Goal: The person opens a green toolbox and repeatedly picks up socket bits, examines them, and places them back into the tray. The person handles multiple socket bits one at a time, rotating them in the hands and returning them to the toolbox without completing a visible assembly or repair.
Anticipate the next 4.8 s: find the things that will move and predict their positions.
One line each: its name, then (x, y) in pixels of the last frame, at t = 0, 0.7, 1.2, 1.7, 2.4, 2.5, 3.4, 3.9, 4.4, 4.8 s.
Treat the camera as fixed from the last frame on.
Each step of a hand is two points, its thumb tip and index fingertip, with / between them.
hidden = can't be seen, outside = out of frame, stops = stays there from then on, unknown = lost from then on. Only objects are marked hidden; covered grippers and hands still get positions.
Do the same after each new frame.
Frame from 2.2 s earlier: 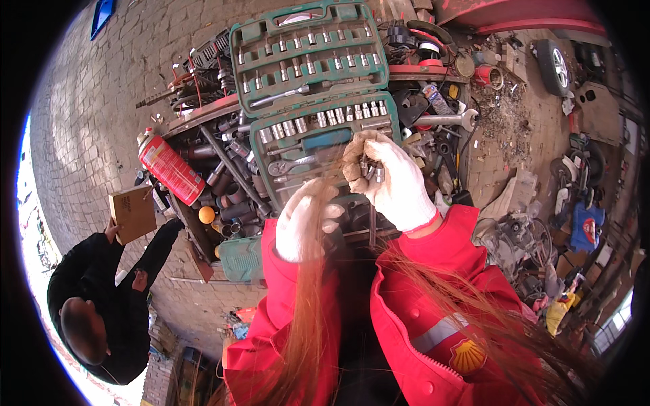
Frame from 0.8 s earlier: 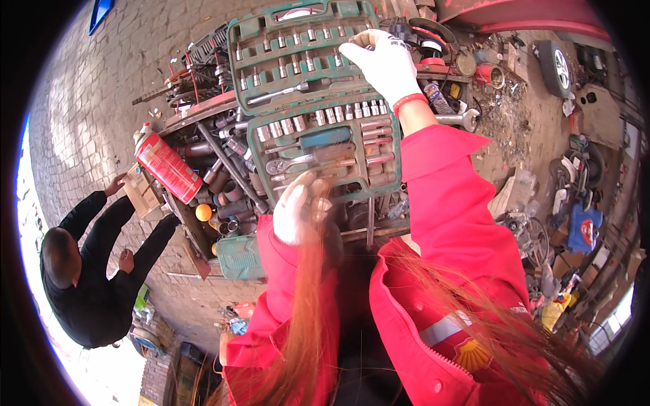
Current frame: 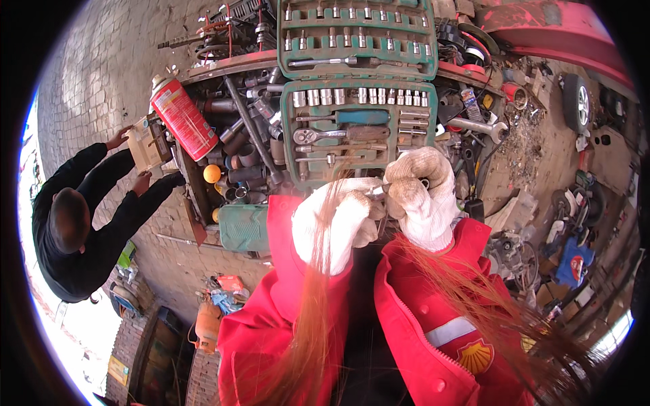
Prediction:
bunch of small chrome socket bits: (425, 185) (423, 186) (421, 187) (422, 183) hidden hidden (402, 175) (401, 175) (392, 162) (384, 165)
short chrome socket: (375, 191) (368, 193) (366, 192) (369, 183) (368, 185) (368, 186) (362, 179) hidden hidden hidden
long dark socket: (380, 215) hidden hidden hidden hidden hidden (365, 213) hidden hidden hidden
left hand: (359, 196)/(369, 184) (368, 211)/(355, 181) (368, 211)/(353, 180) (373, 200)/(359, 172) (373, 190)/(359, 173) (372, 194)/(359, 178) (308, 161)/(372, 148) (368, 184)/(376, 189) (339, 171)/(351, 174) (332, 176)/(341, 172)
right hand: (400, 182)/(399, 172) (407, 181)/(394, 175) (391, 185)/(385, 175) (386, 180)/(386, 165) (370, 168)/(371, 163) (373, 166)/(372, 167) (416, 148)/(404, 163) (375, 171)/(372, 163) (422, 134)/(384, 120) (430, 132)/(377, 113)

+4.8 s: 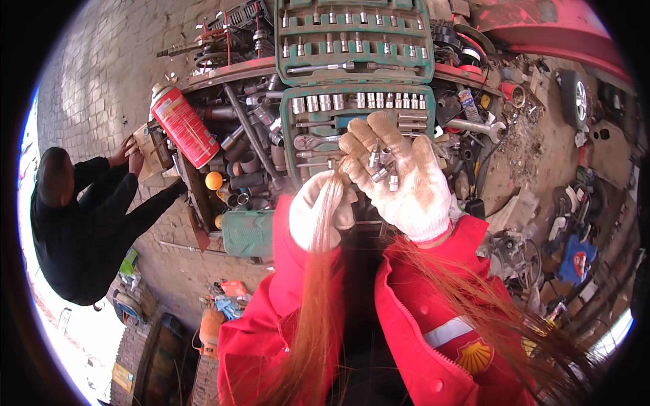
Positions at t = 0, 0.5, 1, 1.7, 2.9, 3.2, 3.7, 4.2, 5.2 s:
bunch of small chrome socket bits: (384, 168) (384, 165) (391, 159) hidden (373, 169) (386, 186) (399, 196) (408, 204) (394, 189)
left hand: (332, 181)/(341, 177) (327, 178)/(338, 181) (324, 171)/(335, 170) (321, 162)/(331, 163) (334, 179)/(323, 160) (337, 191)/(340, 173) (336, 210)/(328, 181) (344, 219)/(330, 180) (337, 209)/(326, 181)
right hand: (428, 135)/(376, 117) (421, 134)/(374, 120) (399, 126)/(372, 115) (365, 36)/(367, 36) (347, 164)/(349, 166) (355, 189)/(356, 175) (366, 199)/(363, 172) (370, 206)/(368, 184) (360, 191)/(357, 174)

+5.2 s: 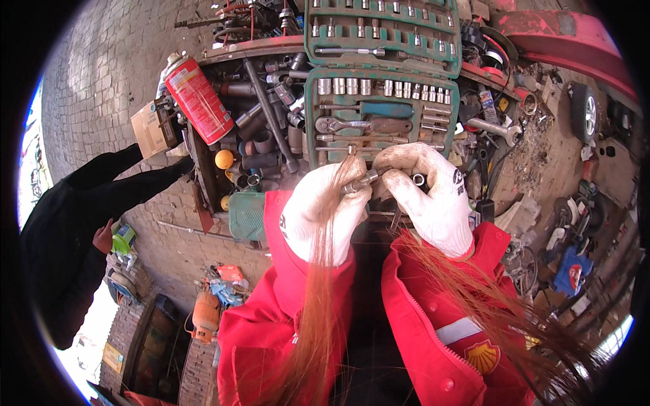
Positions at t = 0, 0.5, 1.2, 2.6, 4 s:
bunch of small chrome socket bits: (418, 180) (410, 172) hidden (408, 169) (412, 240)
short chrome socket: (355, 185) (363, 188) (355, 165) hidden hidden
left hand: (360, 195)/(351, 165) (362, 190)/(364, 169) (348, 180)/(337, 149) (362, 185)/(366, 169) (376, 247)/(384, 267)
right hand: (385, 179)/(382, 161) (381, 162)/(380, 155) (401, 139)/(383, 146) (377, 169)/(377, 159) (396, 241)/(390, 240)

